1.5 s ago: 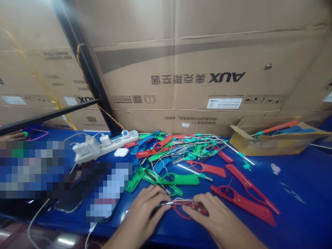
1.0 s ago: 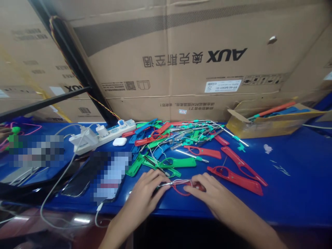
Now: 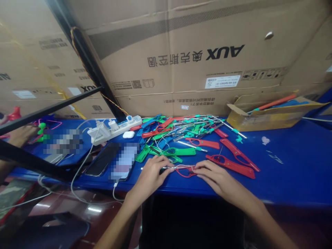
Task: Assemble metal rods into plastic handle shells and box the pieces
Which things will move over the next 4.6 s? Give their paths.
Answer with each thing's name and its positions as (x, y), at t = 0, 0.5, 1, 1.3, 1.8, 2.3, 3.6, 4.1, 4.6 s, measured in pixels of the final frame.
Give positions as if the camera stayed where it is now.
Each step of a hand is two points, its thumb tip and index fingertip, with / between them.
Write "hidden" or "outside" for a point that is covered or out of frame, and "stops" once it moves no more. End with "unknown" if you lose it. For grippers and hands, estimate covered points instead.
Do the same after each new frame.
left hand: (175, 169)/(175, 170) (176, 173)/(184, 167) (176, 173)/(187, 168) (176, 172)/(188, 167) (176, 172)/(187, 167) (178, 174)/(190, 169) (179, 175)/(189, 166) (179, 175)/(184, 159) (180, 162)/(184, 153)
right hand: (200, 176)/(191, 174) (197, 177)/(190, 171) (198, 175)/(189, 170) (198, 175)/(190, 170) (197, 174)/(190, 170) (197, 175)/(190, 170) (212, 179)/(206, 170) unknown

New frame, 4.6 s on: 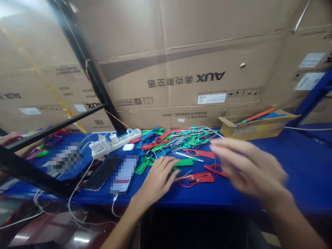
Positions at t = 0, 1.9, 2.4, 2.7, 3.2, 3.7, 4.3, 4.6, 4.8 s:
left hand: (179, 172)/(182, 162) (181, 176)/(179, 177) (183, 179)/(185, 178) (183, 178)/(186, 178) (185, 179)/(184, 180) (186, 177)/(183, 178) (187, 176)/(184, 176) (186, 178)/(185, 178) (186, 179)/(186, 177)

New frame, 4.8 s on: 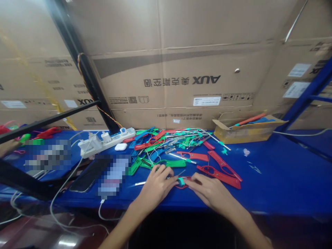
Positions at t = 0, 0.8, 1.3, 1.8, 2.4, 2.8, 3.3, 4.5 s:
left hand: (178, 181)/(178, 180) (178, 182)/(180, 178) (178, 182)/(180, 174) (178, 182)/(181, 176) (170, 158)/(172, 155) (174, 148)/(171, 149) (177, 144)/(176, 144) (181, 145)/(181, 144)
right hand: (192, 187)/(183, 181) (190, 188)/(185, 185) (211, 169)/(206, 165) (253, 153)/(254, 157) (239, 147)/(241, 152) (194, 137)/(195, 138) (187, 140)/(186, 142) (186, 142)/(185, 145)

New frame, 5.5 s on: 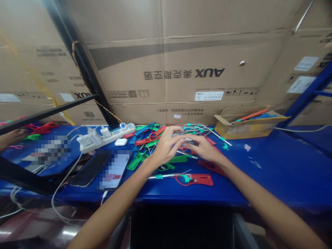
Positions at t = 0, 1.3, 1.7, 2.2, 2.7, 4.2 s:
clear plastic lighter cartridge: (187, 140) (196, 170) (198, 173) (199, 173) (199, 173) (196, 176)
left hand: (183, 140)/(189, 138) (190, 171)/(190, 168) (187, 169)/(188, 171) (185, 173)/(188, 174) (186, 175)/(189, 176) (187, 177)/(190, 179)
right hand: (182, 145)/(178, 140) (200, 172)/(197, 170) (201, 176)/(197, 173) (202, 175)/(195, 172) (201, 176)/(194, 172) (201, 180)/(193, 177)

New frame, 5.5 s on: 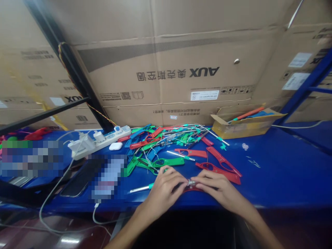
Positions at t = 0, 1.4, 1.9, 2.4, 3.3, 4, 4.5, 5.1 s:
left hand: (186, 182)/(189, 186) (187, 182)/(188, 185) (186, 181)/(188, 184) (185, 181)/(188, 183) (177, 193)/(176, 183) (173, 184)/(174, 185) stops

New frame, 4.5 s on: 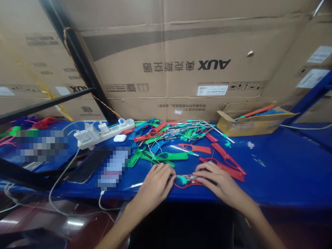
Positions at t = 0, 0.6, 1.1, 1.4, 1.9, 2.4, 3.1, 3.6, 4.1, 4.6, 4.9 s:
metal rod with teal collar and wires: (152, 182) (152, 181) (151, 182) (151, 182) (151, 183) (152, 182) (152, 180) (154, 180) (157, 178) (158, 175) (158, 174)
left hand: (174, 175)/(175, 179) (174, 178)/(177, 179) (174, 179)/(179, 178) (176, 180)/(179, 178) (180, 185)/(179, 177) (181, 187)/(179, 179) (181, 186)/(178, 180) (180, 185)/(179, 176) (174, 175)/(175, 176) stops
right hand: (199, 178)/(192, 177) (198, 183)/(195, 181) (192, 187)/(187, 176) (190, 185)/(183, 178) (190, 185)/(183, 179) (191, 184)/(183, 177) (190, 185)/(184, 177) (191, 186)/(183, 180) (193, 184)/(184, 179) (191, 185)/(184, 179) (195, 178)/(188, 168)

